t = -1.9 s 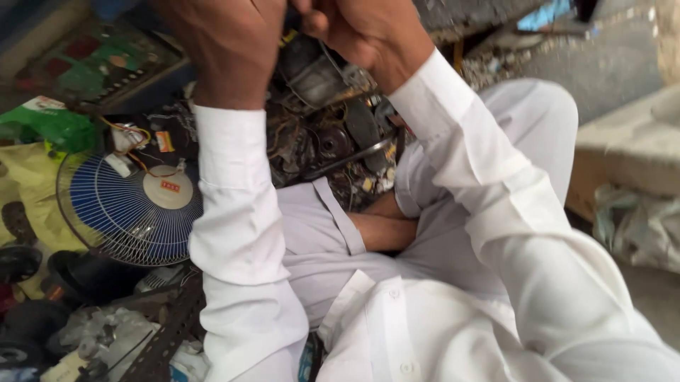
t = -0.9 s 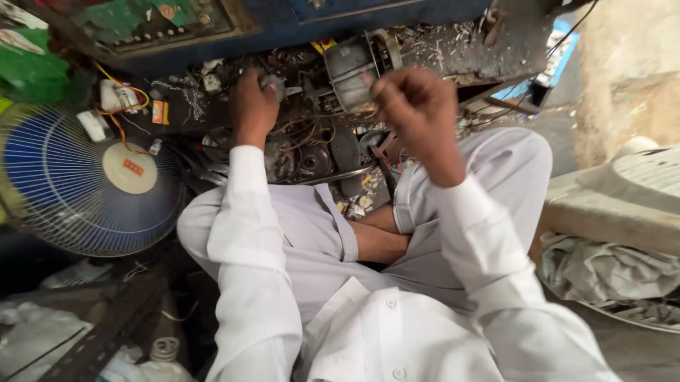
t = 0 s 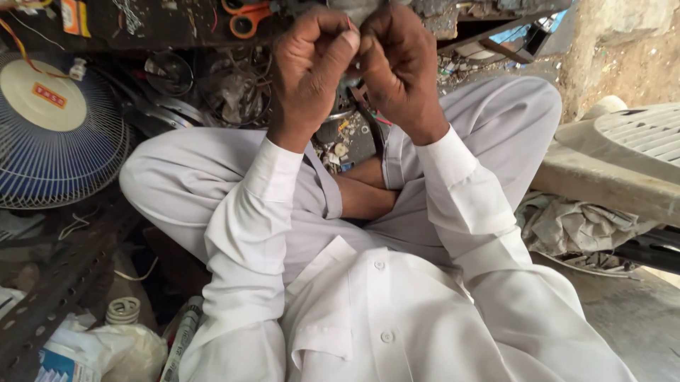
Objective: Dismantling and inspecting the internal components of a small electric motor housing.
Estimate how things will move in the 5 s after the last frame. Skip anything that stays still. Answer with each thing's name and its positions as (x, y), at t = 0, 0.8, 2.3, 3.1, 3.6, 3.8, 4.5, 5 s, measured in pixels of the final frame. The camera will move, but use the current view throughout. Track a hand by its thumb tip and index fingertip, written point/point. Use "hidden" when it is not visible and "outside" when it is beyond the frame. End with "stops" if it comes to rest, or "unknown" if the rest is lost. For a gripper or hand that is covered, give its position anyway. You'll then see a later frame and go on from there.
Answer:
left hand: (351, 36)/(352, 36) (312, 23)/(318, 25) (371, 40)/(363, 36) (363, 43)/(359, 35) (349, 45)/(349, 47) (352, 50)/(353, 54) outside outside
right hand: (365, 38)/(370, 46) (362, 38)/(361, 47) (382, 33)/(368, 34) (375, 39)/(367, 41) (361, 56)/(368, 43) (362, 51)/(374, 43) (390, 18)/(391, 17) outside

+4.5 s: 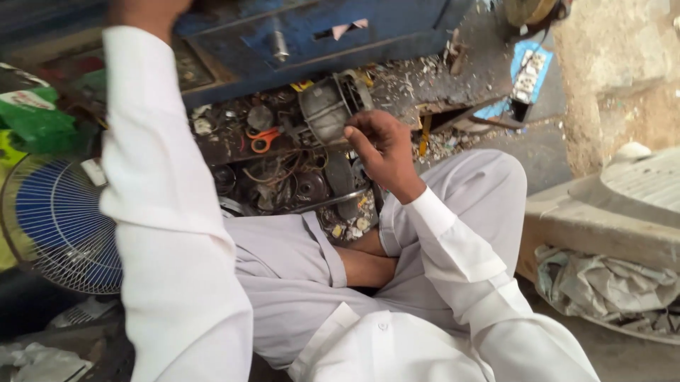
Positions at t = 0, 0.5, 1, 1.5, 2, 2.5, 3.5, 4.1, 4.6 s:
grey electric motor housing: (331, 106) (331, 106) (331, 106) (331, 117) (338, 114) (332, 113) (337, 120) (334, 123) (332, 127)
small grey metal cylinder block: (260, 117) (260, 117) (259, 122) (282, 109) (295, 116) (306, 121) (322, 119) (315, 121) (319, 132)
left hand: outside (131, 11)/(131, 23) (263, 131)/(259, 105) (290, 116)/(272, 92) (319, 123)/(309, 96) (312, 129)/(298, 102) (330, 130)/(315, 100) (322, 136)/(307, 109) (327, 138)/(310, 111)
right hand: (348, 130)/(351, 128) (365, 113)/(366, 111) (384, 103)/(387, 103) (372, 113)/(383, 93) (377, 100)/(392, 80) (364, 108)/(376, 79) (355, 127)/(377, 130) (359, 119)/(374, 133) (358, 119)/(374, 115)

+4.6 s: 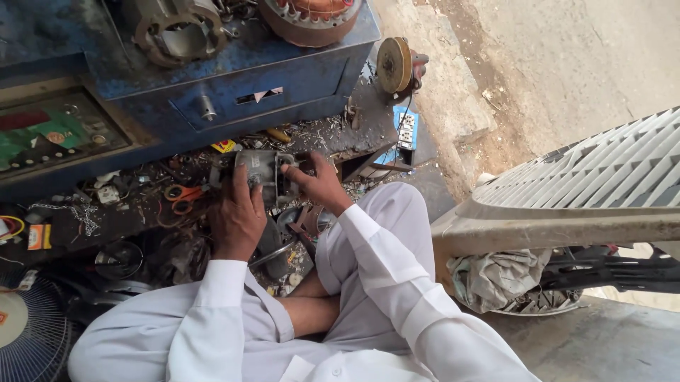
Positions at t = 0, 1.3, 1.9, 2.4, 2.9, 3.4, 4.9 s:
small grey metal cylinder block: (251, 180) (230, 175) (250, 183) (264, 186) (233, 191) (213, 187) (242, 179)
left hand: (259, 186)/(240, 162) (241, 183)/(224, 164) (261, 194)/(248, 170) (271, 194)/(258, 171) (250, 191)/(231, 170) (233, 187)/(213, 168) (252, 180)/(230, 161)
right hand: (285, 167)/(296, 164) (280, 180)/(296, 155) (281, 180)/(290, 164) (281, 176)/(290, 161) (283, 179)/(290, 165) (281, 178)/(287, 166) (270, 210)/(279, 162)

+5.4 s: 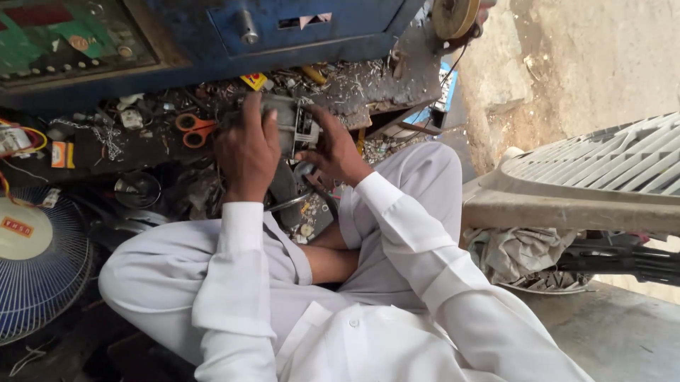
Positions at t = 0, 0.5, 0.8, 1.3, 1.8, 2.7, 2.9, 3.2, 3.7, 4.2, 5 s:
small grey metal cylinder block: (263, 115) (282, 115) (274, 127) (279, 117) (252, 133) (279, 125) (294, 142) (252, 115) (281, 123) (296, 139) (302, 136)
left hand: (281, 119)/(268, 99) (295, 125)/(281, 103) (290, 128)/(276, 110) (291, 133)/(279, 114) (270, 122)/(255, 107) (292, 127)/(277, 103) (306, 134)/(294, 108) (270, 120)/(253, 98) (294, 125)/(278, 99) (303, 133)/(292, 111) (309, 138)/(299, 114)

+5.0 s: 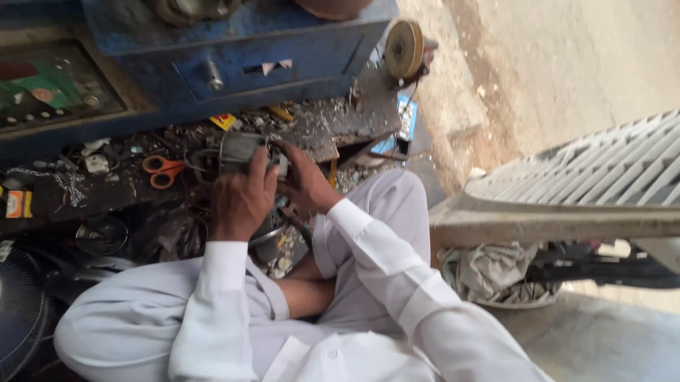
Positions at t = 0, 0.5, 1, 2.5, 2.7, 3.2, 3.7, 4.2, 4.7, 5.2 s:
small grey metal cylinder block: (267, 167) (220, 157) (240, 155) (188, 163) (217, 166) (256, 166) (238, 159) (203, 160) (206, 154) (176, 154)
left hand: (274, 167)/(262, 146) (235, 150)/(218, 132) (250, 156)/(234, 138) (206, 160)/(177, 145) (231, 157)/(209, 141) (269, 165)/(251, 141) (249, 161)/(228, 137) (219, 152)/(192, 131) (221, 157)/(198, 135) (189, 150)/(168, 139)
right hand: (273, 189)/(279, 142) (269, 187)/(280, 136) (268, 189)/(278, 138) (267, 175)/(278, 133) (268, 183)/(274, 139) (267, 183)/(273, 139) (267, 182)/(273, 139) (265, 181)/(271, 139) (267, 185)/(274, 143) (281, 153)/(283, 143)

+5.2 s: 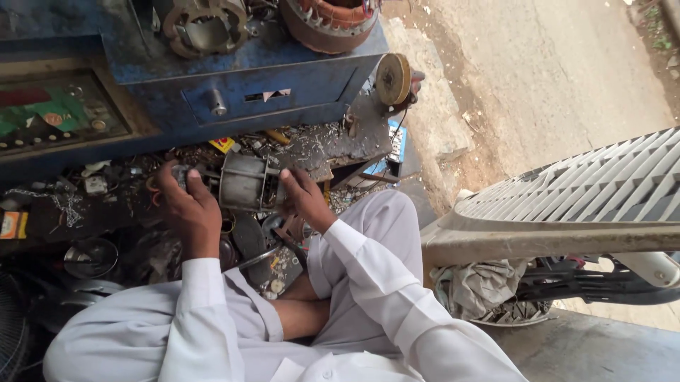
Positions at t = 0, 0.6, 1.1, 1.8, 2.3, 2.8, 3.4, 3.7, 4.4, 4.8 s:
grey electric motor housing: (246, 181) (246, 185) (233, 186) (250, 177) (233, 167) (238, 177) stops
small grey metal cylinder block: (181, 176) (178, 188) (155, 195) (227, 171) (248, 171) (203, 162) (207, 160) stops
left hand: (193, 173)/(174, 162) (186, 182)/(175, 172) (158, 184)/(145, 178) (237, 177)/(223, 152) (250, 184)/(235, 158) (209, 169)/(192, 151) (210, 170)/(193, 151) (210, 166)/(192, 146) (215, 165)/(197, 144) (217, 165)/(198, 145)
right hand: (281, 176)/(282, 168) (282, 177)/(269, 184) (268, 190)/(278, 172) (266, 189)/(276, 167) (272, 191)/(282, 169) (260, 210)/(272, 150) (262, 205)/(248, 157) (259, 213)/(247, 155) (265, 206)/(252, 148) (259, 207)/(252, 147)

